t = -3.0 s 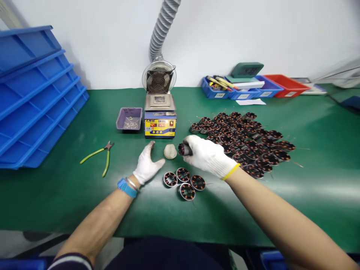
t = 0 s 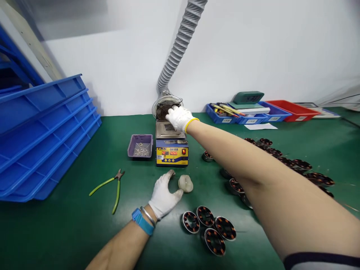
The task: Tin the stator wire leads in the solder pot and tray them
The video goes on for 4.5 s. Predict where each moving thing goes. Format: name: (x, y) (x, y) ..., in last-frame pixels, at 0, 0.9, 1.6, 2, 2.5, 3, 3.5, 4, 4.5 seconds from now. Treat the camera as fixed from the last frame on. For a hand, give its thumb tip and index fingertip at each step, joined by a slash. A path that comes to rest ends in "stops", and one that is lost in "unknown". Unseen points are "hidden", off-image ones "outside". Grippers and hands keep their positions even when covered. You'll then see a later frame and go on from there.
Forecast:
copper-wound stator: (172, 113) hidden (274, 227) (250, 246) (238, 250) stops
copper-wound stator: hidden hidden hidden hidden (279, 221) (253, 234) (210, 256) (206, 252) (211, 254)

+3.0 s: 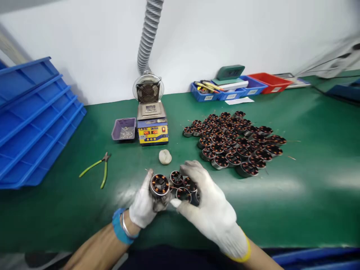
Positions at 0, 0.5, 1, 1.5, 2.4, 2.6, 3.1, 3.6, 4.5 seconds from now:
copper-wound stator: (209, 182) (167, 197) (163, 195) (170, 197) (180, 191) (178, 186) (175, 155) (175, 156) (183, 150)
right hand: (172, 195)/(173, 173) (174, 187)/(169, 191) (170, 186)/(162, 188) (205, 181)/(197, 182) (181, 196)/(176, 180) (181, 190)/(178, 177) (177, 160)/(177, 153) (176, 161)/(176, 152) (184, 154)/(180, 145)

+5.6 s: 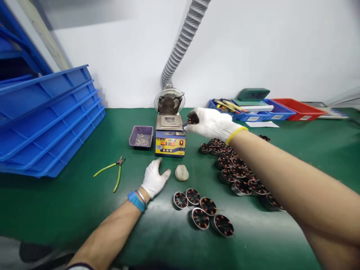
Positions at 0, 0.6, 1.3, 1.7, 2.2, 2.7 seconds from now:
copper-wound stator: (193, 119) (179, 102) (190, 112) (237, 199) (235, 213) (230, 213)
left hand: (166, 168)/(162, 159) (166, 169)/(164, 161) (165, 167)/(164, 160) (162, 168)/(158, 160) (198, 237)/(197, 196) (199, 218)/(196, 200)
right hand: (185, 128)/(189, 119) (173, 110)/(179, 106) (188, 111)/(190, 111) (234, 204)/(233, 185) (225, 246)/(224, 207) (210, 233)/(213, 200)

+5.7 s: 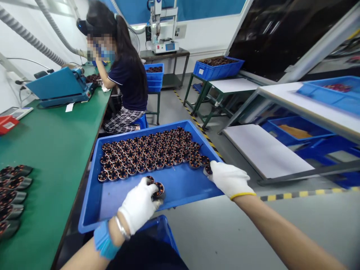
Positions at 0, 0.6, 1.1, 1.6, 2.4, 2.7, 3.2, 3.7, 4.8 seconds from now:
copper-wound stator: (158, 190) (209, 182) hidden hidden hidden hidden hidden hidden hidden
left hand: (158, 200)/(160, 193) (207, 187)/(205, 178) (207, 191)/(210, 172) (204, 188)/(194, 182) (210, 190)/(203, 188) (215, 194)/(207, 186) (120, 242)/(115, 224) outside unknown
right hand: (209, 173)/(215, 172) (223, 165)/(220, 160) stops

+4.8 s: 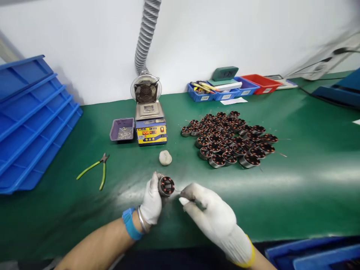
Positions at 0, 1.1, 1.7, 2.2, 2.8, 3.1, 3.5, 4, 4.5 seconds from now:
copper-wound stator: (166, 186) (165, 186) (164, 182) (175, 180) (173, 189) (174, 190) (184, 162) (171, 158) (171, 154)
left hand: (155, 169)/(165, 183) (156, 171)/(168, 189) (166, 183)/(165, 173) (161, 184)/(158, 191) (169, 197)/(163, 201) (164, 192)/(158, 197) (161, 177)/(153, 170) (166, 167)/(161, 150) (171, 165)/(160, 146)
right hand: (184, 196)/(182, 195) (174, 185)/(169, 186) (174, 191)/(170, 167) (182, 185)/(176, 171) (183, 191)/(174, 180) (183, 194)/(175, 183) (187, 170)/(183, 156) (176, 164)/(172, 154) (174, 154)/(175, 155)

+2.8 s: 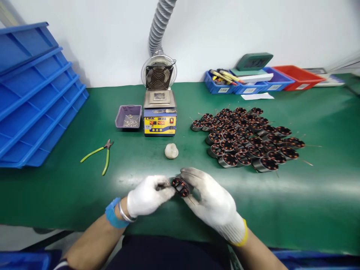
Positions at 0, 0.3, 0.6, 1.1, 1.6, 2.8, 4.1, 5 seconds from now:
copper-wound stator: (181, 187) (182, 188) (193, 158) (179, 152) (180, 148) (164, 73) (182, 177) (182, 177)
copper-wound stator: hidden hidden hidden hidden hidden hidden (230, 159) (173, 188)
left hand: (173, 192)/(166, 195) (167, 186)/(161, 190) (165, 170)/(158, 162) (171, 160)/(168, 142) (176, 159)/(167, 138) (167, 153)/(160, 133) (158, 174)/(149, 153) (160, 173)/(167, 179)
right hand: (188, 187)/(180, 175) (188, 190)/(181, 178) (194, 166)/(192, 150) (183, 158)/(179, 148) (182, 147)/(182, 149) (162, 82)/(167, 79) (228, 168)/(225, 152) (182, 179)/(180, 185)

